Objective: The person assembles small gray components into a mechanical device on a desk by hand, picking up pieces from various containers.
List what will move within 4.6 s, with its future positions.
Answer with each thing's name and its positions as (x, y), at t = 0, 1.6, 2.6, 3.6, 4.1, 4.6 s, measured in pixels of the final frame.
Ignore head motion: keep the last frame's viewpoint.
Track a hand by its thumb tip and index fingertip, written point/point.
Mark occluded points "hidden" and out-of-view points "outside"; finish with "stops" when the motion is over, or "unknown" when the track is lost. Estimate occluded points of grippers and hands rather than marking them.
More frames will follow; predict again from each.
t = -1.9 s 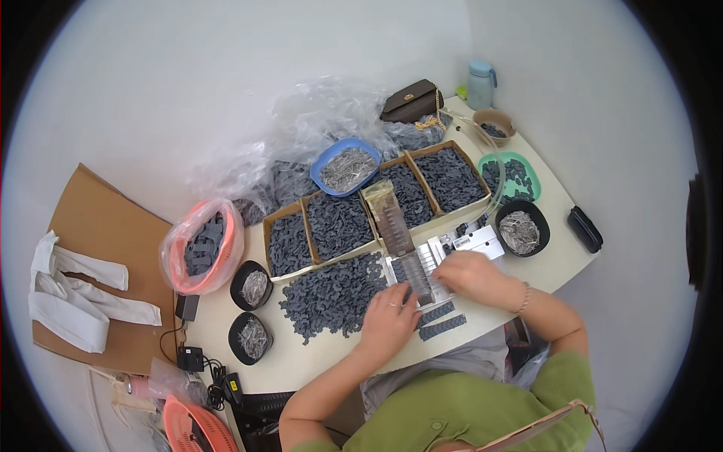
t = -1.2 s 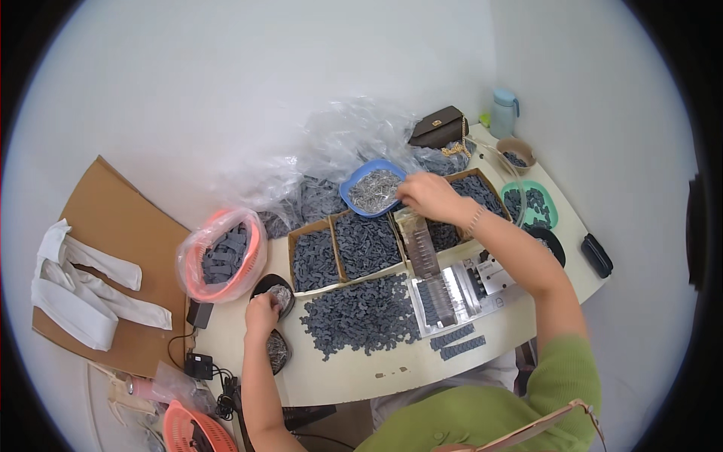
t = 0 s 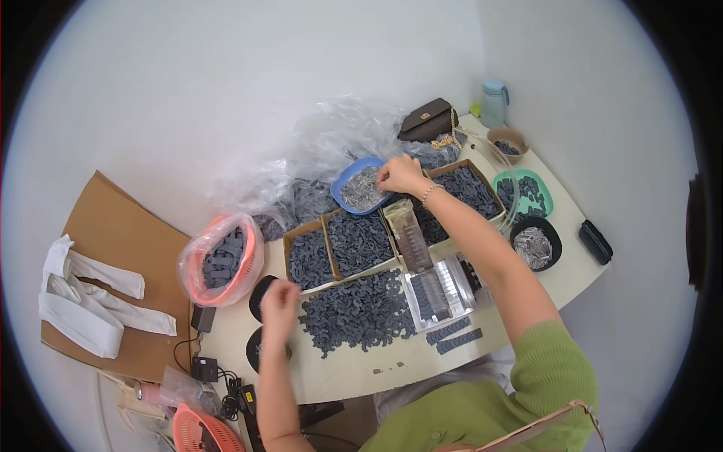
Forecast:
hinged clear jig lid: (408, 236) (408, 236) (408, 236) (408, 236) (408, 238) (429, 293)
left hand: (300, 292)/(298, 293) (439, 317)/(422, 281) (444, 328)/(428, 292) (434, 344)/(423, 305) (428, 319)/(412, 286) (389, 325)/(380, 299)
right hand: (382, 188)/(382, 184) (442, 306)/(435, 283) (440, 292)/(435, 285) (436, 295)/(437, 286) (393, 198)/(396, 192) (448, 337)/(439, 331)

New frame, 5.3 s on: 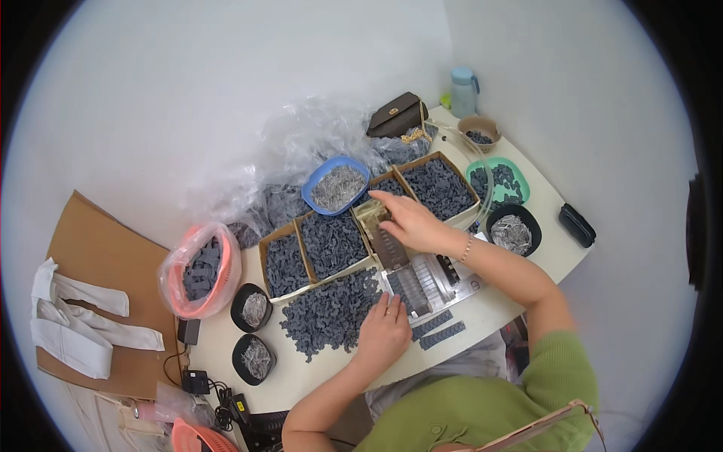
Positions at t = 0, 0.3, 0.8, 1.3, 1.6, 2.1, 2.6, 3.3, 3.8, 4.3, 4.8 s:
gray link strap: (399, 292) (397, 290) (207, 254) hidden hidden hidden hidden hidden hidden hidden hidden
left hand: (405, 321)/(402, 307) (403, 314)/(401, 312) (209, 256)/(203, 251) (288, 265)/(284, 261) (274, 261)/(272, 256) (404, 319)/(404, 311) (379, 312)/(380, 302) (347, 247)/(343, 244) (400, 327)/(407, 309) (361, 310)/(360, 306) (366, 305)/(363, 303)
right hand: (386, 229)/(375, 202) (415, 195)/(408, 184) (441, 189)/(441, 184) (442, 188)/(438, 183) (436, 250)/(425, 241) (426, 301)/(409, 292) (418, 323)/(415, 309) (411, 220)/(403, 221) (399, 237)/(395, 231) (414, 315)/(410, 304) (382, 297)/(380, 290)

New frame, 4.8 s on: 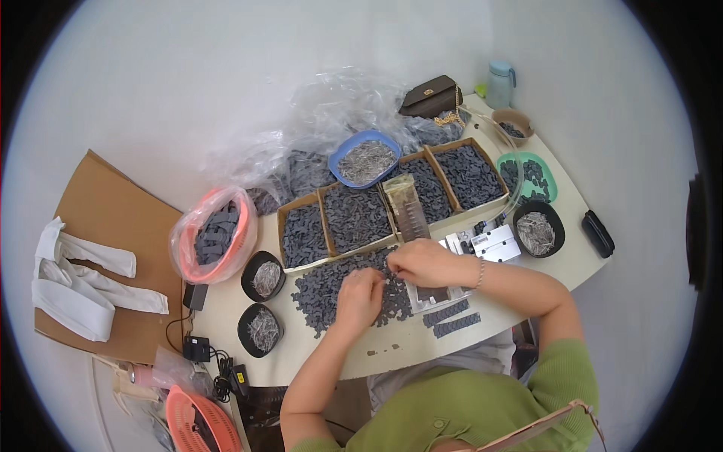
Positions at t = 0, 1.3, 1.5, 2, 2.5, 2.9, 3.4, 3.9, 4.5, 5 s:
left hand: (383, 284)/(381, 281) (368, 258)/(369, 253) (359, 258)/(358, 255) (406, 277)/(409, 269) (403, 296)/(416, 281) (372, 268)/(374, 264) (387, 266)/(389, 261) (411, 282)/(417, 263) (421, 289)/(419, 267) (261, 319)/(257, 319)
right hand: (401, 278)/(400, 270) (390, 282)/(390, 275) (396, 285)/(393, 279) (425, 257)/(419, 253) (426, 278)/(419, 270) (443, 276)/(429, 266) (533, 182)/(533, 178) (470, 219)/(467, 211) (427, 266)/(421, 258) (534, 231)/(533, 224)

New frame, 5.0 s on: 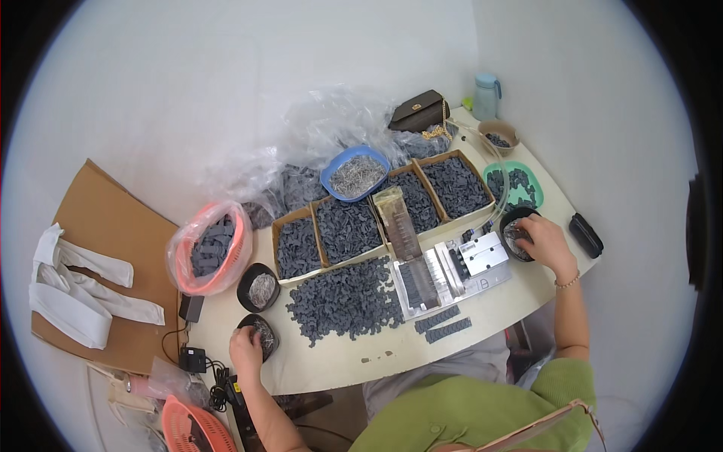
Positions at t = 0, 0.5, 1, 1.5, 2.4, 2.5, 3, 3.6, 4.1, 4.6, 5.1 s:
left hand: (258, 329)/(254, 329) (244, 330)/(242, 331) (400, 309)/(398, 307) (336, 277)/(331, 268) (310, 284)/(308, 283) (356, 288)/(353, 285) (421, 301)/(420, 290) (430, 316)/(413, 284) (422, 300)/(411, 268) (424, 303)/(416, 270) (426, 320)/(422, 288)
right hand: (523, 238)/(521, 231) (494, 252)/(486, 246) (440, 300)/(429, 295) (447, 308)/(433, 299) (373, 183)/(372, 183) (371, 180)/(370, 179) (377, 167)/(379, 165) (421, 274)/(420, 267) (433, 285)/(426, 268) (434, 278)/(422, 262) (443, 295)/(430, 278)

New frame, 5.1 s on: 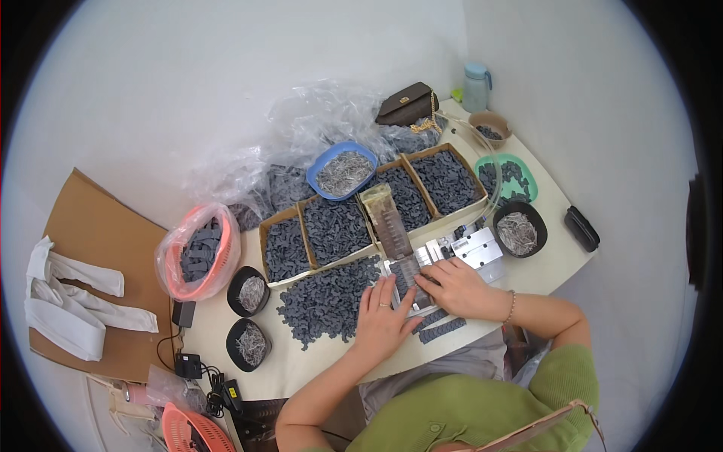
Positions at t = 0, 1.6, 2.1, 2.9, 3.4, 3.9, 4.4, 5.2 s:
hinged clear jig lid: (386, 220) (411, 282) (411, 280) (387, 221) stops
gray link strap: (402, 282) hidden hidden (403, 281) (310, 244) hidden hidden hidden
left hand: (418, 319)/(413, 287) (360, 291)/(362, 273) (370, 291)/(373, 272) (405, 310)/(404, 304) (292, 251)/(288, 247) (290, 264)/(291, 259) (402, 304)/(395, 295) (408, 316)/(409, 304)
right hand: (435, 294)/(421, 277) (431, 323)/(421, 317) (429, 321)/(419, 315) (454, 175)/(448, 171) (452, 181)/(447, 180) (435, 245)/(426, 234) (422, 285)/(415, 273) (416, 295)/(416, 289)

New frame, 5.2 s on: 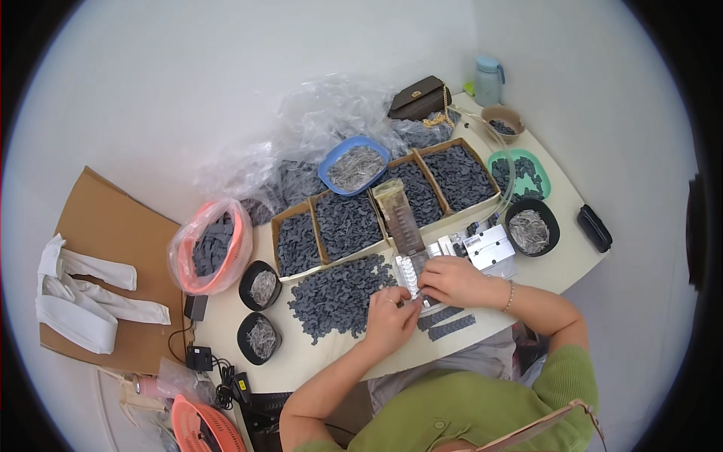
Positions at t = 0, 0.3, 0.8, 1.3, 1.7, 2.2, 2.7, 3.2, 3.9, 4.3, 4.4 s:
left hand: (418, 313)/(419, 301) (366, 270)/(367, 261) (350, 226)/(348, 222) (347, 223)/(345, 218) (369, 239)/(370, 232) (412, 310)/(417, 297) (376, 279)/(375, 271) (375, 282)/(375, 277) (412, 288)/(413, 273) (413, 298)/(410, 275) (414, 298)/(412, 277)
right hand: (427, 292)/(427, 286) (436, 308)/(428, 298) (430, 217)/(426, 212) (415, 196)/(416, 196) (427, 250)/(419, 243) (426, 289)/(417, 280) (412, 284)/(410, 280) (410, 276)/(406, 269) (431, 287)/(423, 280) (428, 283)/(416, 273) (428, 284)/(416, 274)

